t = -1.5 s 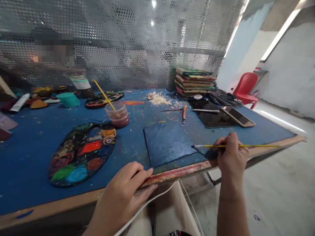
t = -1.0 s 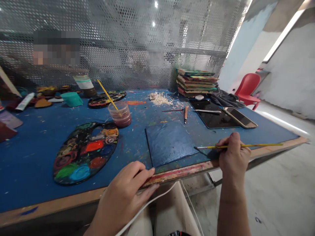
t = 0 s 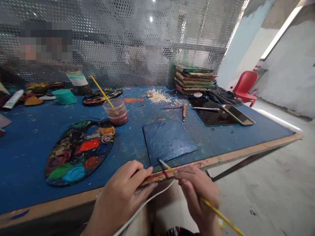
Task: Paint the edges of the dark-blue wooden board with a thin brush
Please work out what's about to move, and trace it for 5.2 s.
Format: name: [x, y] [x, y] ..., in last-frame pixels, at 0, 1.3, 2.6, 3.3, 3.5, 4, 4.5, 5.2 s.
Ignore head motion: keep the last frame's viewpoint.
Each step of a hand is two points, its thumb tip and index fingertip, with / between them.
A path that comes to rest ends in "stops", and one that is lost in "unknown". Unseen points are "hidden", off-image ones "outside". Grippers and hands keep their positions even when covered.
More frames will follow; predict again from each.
thin yellow paintbrush: [201, 198] [231, 187] [203, 172] [225, 172] [213, 197] [196, 218] [243, 213] [205, 153]
right hand: [184, 180]/[175, 182] [216, 164]/[206, 165] [191, 156]/[182, 162] [213, 151]/[202, 156] [196, 170]/[187, 173] [188, 195]/[179, 191] [236, 187]/[220, 184] [197, 141]/[194, 137]

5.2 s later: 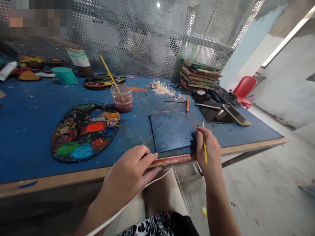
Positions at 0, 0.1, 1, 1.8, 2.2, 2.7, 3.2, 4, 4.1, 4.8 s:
thin yellow paintbrush: [205, 144] [204, 143] [202, 143] [199, 142] [198, 142] [202, 146] [203, 150] [177, 170] [176, 170] [185, 168]
dark-blue wooden board: [172, 132] [172, 132] [172, 132] [172, 132] [172, 132] [170, 135] [166, 133] stops
left hand: [157, 166]/[157, 160] [157, 165]/[157, 160] [156, 163]/[137, 177] [157, 158]/[153, 154] [150, 151]/[146, 160] [148, 151]/[148, 145] [141, 148]/[144, 142] [145, 167]/[145, 165] [146, 169]/[145, 165] [144, 170]/[147, 166]
right hand: [199, 133]/[195, 129] [198, 132]/[194, 130] [200, 136]/[196, 130] [198, 137]/[194, 130] [197, 136]/[194, 130] [198, 136]/[193, 131] [196, 138]/[193, 133] [177, 172]/[164, 165] [172, 170]/[161, 166] [176, 165]/[165, 165]

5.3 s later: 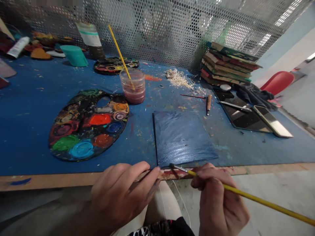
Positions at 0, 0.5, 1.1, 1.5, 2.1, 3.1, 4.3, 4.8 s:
thin yellow paintbrush: [236, 191] [247, 186] [275, 181] [251, 166] [274, 165] [297, 146] [254, 137] [239, 129]
right hand: [211, 178]/[198, 177] [217, 173]/[204, 174] [252, 167]/[233, 169] [208, 159]/[194, 165] [227, 155]/[217, 160] [250, 144]/[236, 147] [209, 143]/[201, 148] [217, 129]/[205, 142]

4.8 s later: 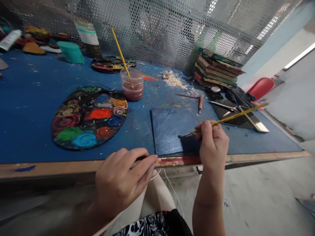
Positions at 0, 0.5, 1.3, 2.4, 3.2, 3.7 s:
thin yellow paintbrush: [222, 121] [207, 114] [260, 130] [238, 158] [251, 170] [208, 138]
right hand: [206, 122]/[196, 134] [187, 122]/[183, 131] [231, 126]/[220, 133] [195, 153]/[186, 159] [217, 155]/[205, 157] [174, 139]/[167, 148]

